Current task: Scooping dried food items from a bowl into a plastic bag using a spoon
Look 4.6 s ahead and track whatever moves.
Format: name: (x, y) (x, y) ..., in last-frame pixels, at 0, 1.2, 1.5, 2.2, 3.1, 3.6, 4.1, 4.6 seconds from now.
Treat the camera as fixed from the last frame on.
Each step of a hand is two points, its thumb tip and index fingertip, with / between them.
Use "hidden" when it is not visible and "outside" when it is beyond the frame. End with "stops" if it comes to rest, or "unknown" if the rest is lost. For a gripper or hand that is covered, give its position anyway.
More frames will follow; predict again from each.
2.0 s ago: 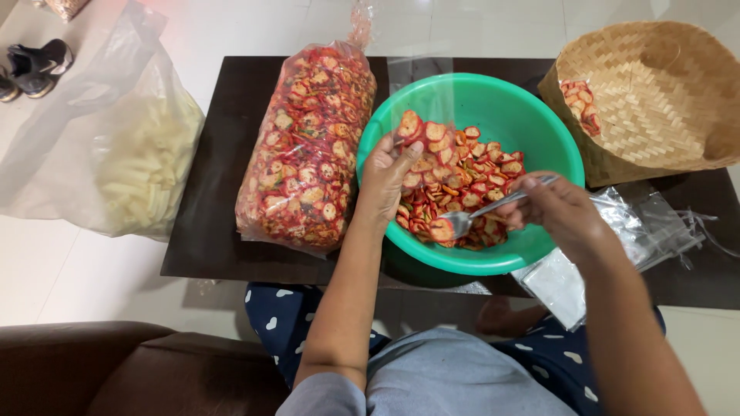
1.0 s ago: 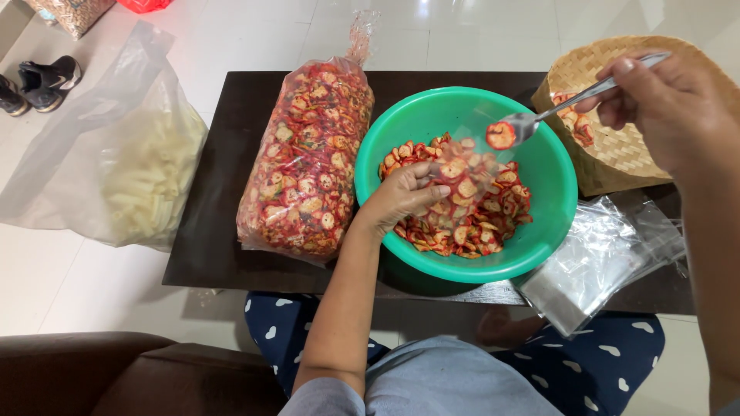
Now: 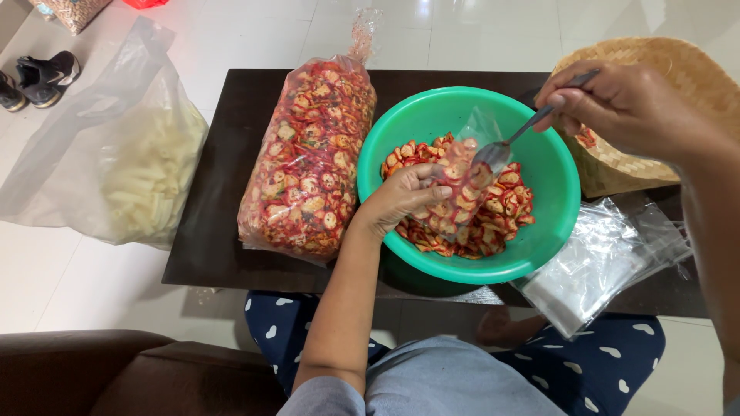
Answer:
metal spoon: (530, 124) (513, 162) (514, 166) (517, 166) (530, 194) (487, 202) (516, 182) (476, 183)
small clear plastic bag of red chips: (462, 173) (409, 133) (415, 131) (411, 132) (410, 128) stops
left hand: (449, 192)/(453, 178) (405, 147)/(396, 133) (411, 149)/(403, 131) (409, 146)/(398, 128) stops
right hand: (555, 92)/(565, 135) (539, 155)/(534, 154) (542, 157)/(533, 156) (543, 161)/(535, 156) (544, 185)/(551, 181) (507, 198)/(500, 193) (544, 177)/(533, 177) (497, 196)/(487, 192)

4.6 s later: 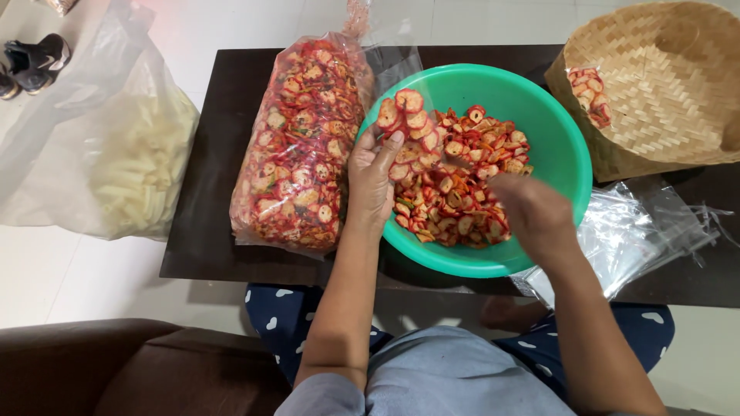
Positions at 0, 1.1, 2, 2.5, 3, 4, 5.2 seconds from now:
metal spoon: (480, 177) (489, 154) (504, 150) (497, 137) (491, 132) (655, 95) (544, 87)
small clear plastic bag of red chips: (405, 116) (401, 116) (401, 116) (400, 116) (402, 117) (458, 142) (468, 154)
left hand: (402, 133)/(390, 115) (396, 134)/(385, 115) (396, 134)/(385, 116) (396, 132)/(386, 115) (398, 134)/(387, 115) (445, 168)/(446, 140) (446, 181)/(456, 157)
right hand: (502, 191)/(491, 186) (507, 152)/(501, 150) (533, 150)/(524, 148) (519, 126)/(515, 127) (521, 114)/(513, 117) (714, 62)/(693, 84) (573, 42)/(552, 79)

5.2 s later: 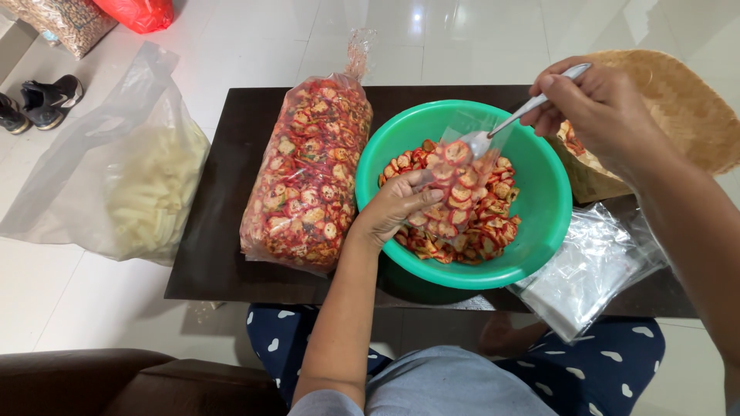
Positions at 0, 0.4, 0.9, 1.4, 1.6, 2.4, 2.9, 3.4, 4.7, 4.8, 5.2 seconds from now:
metal spoon: (520, 112) (507, 109) (501, 102) (503, 97) (502, 96) (563, 102) (499, 177) (521, 141) (453, 125) stops
small clear plastic bag of red chips: (460, 171) (459, 171) (453, 173) (444, 173) (442, 172) (419, 161) (408, 153) (424, 102) (399, 93) stops
left hand: (442, 194)/(450, 174) (438, 193)/(446, 164) (437, 190)/(442, 166) (435, 188)/(434, 164) (436, 185)/(434, 161) (408, 156)/(403, 156) (392, 151)/(390, 152) (419, 94)/(411, 93) (386, 85)/(380, 79) (384, 86)/(379, 80) (388, 88)/(383, 90)
right hand: (541, 77)/(527, 106) (522, 74)/(512, 104) (521, 69)/(509, 99) (528, 60)/(517, 90) (526, 60)/(516, 86) (596, 77)/(588, 83) (510, 176)/(501, 169) (535, 135)/(531, 136) (464, 96)/(458, 110) stops

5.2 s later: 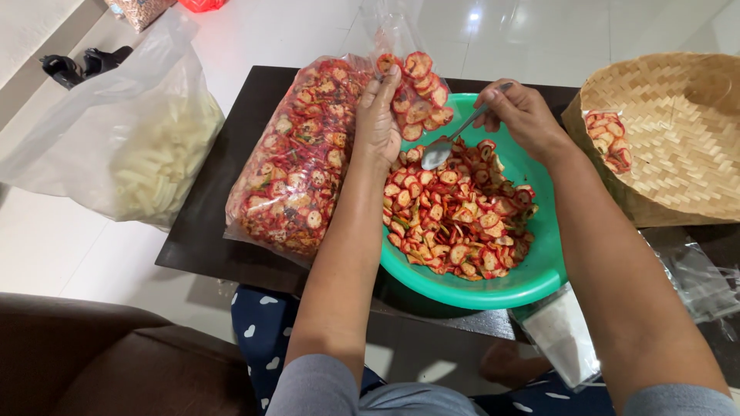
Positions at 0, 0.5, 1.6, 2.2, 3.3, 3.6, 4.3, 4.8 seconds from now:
metal spoon: (467, 124) (465, 130) (467, 142) (467, 139) (628, 100) (634, 84) (586, 93) (565, 108)
small clear plastic bag of red chips: (410, 81) (415, 84) (414, 86) (415, 85) (474, 197) (482, 209) (479, 216) (478, 215)
left hand: (396, 73)/(391, 75) (401, 75)/(392, 83) (400, 76)/(395, 74) (401, 75)/(394, 82) (466, 193)/(478, 187) (475, 203)/(490, 197) (473, 205)/(490, 204) (473, 204)/(489, 198)
right hand: (485, 92)/(476, 107) (481, 96)/(474, 112) (481, 108)/(474, 127) (486, 103)/(479, 120) (686, 17)/(662, 58) outside/(660, 45) (612, 30)/(596, 65) (581, 48)/(565, 90)

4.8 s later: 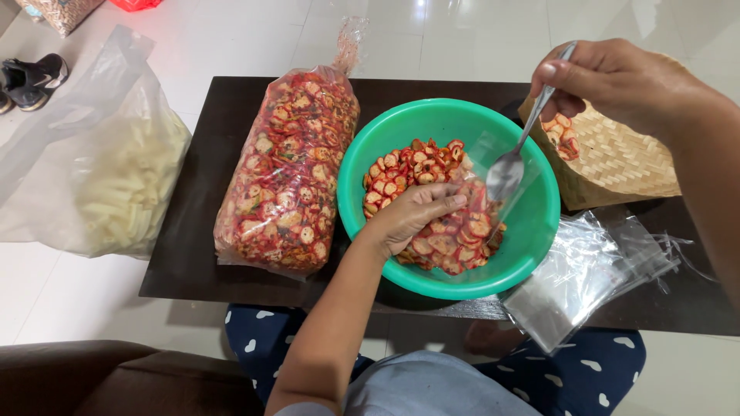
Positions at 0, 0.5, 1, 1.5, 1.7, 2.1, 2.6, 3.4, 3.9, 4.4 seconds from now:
metal spoon: (533, 118) (513, 116) (563, 77) (527, 166) (533, 178) (534, 202) (508, 188) (562, 151) (515, 106) (491, 126)
small clear plastic bag of red chips: (466, 211) (466, 209) (417, 173) (396, 159) (395, 158) (396, 160) (399, 159) (418, 176) (423, 186) (427, 189)
left hand: (462, 203)/(473, 195) (460, 203)/(468, 191) (416, 172)/(414, 158) (389, 152)/(386, 148) (389, 152)/(389, 149) (390, 153)/(389, 147) (394, 155)/(393, 146) (417, 175)/(422, 167) (425, 185)/(435, 175) (426, 188)/(435, 184)
right hand: (543, 69)/(532, 103) (526, 70)/(516, 94) (618, 18)/(592, 47) (558, 131)/(542, 153) (567, 148)/(551, 167) (569, 175)/(553, 190) (534, 167)/(523, 178) (614, 121)/(594, 137) (556, 62)/(539, 84) (508, 85)/(501, 110)

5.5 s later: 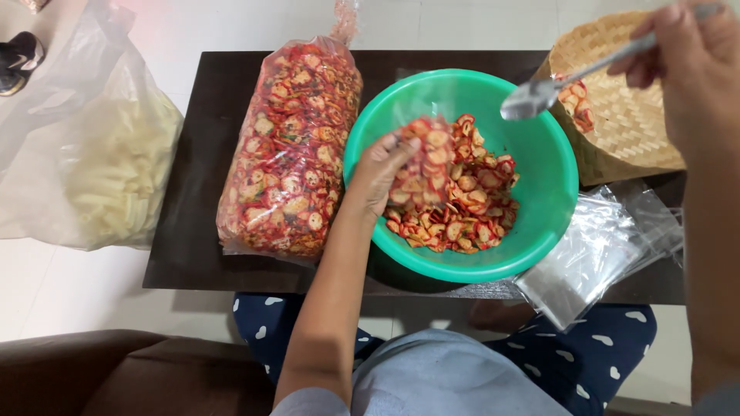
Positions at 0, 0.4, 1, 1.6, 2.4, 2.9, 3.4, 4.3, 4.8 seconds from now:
metal spoon: (601, 62) (554, 159) (555, 154) (551, 153) (530, 150) (533, 155) (533, 155) (555, 151) (549, 77)
small clear plastic bag of red chips: (422, 148) (418, 142) (419, 144) (420, 143) (422, 143) (422, 145) (421, 145) (426, 150) (436, 160)
left hand: (419, 145)/(419, 133) (413, 140)/(413, 131) (414, 141)/(414, 131) (415, 142)/(415, 130) (416, 142)/(417, 133) (417, 143)/(415, 132) (417, 144)/(417, 132) (423, 148)/(423, 138) (435, 162)/(437, 146)
right hand: (667, 6)/(636, 40) (573, 133)/(565, 140) (582, 129)/(566, 144) (578, 123)/(563, 145) (558, 121)/(549, 134) (562, 122)/(549, 143) (558, 123)/(545, 145) (584, 111)/(568, 142) (605, 22)/(585, 47)

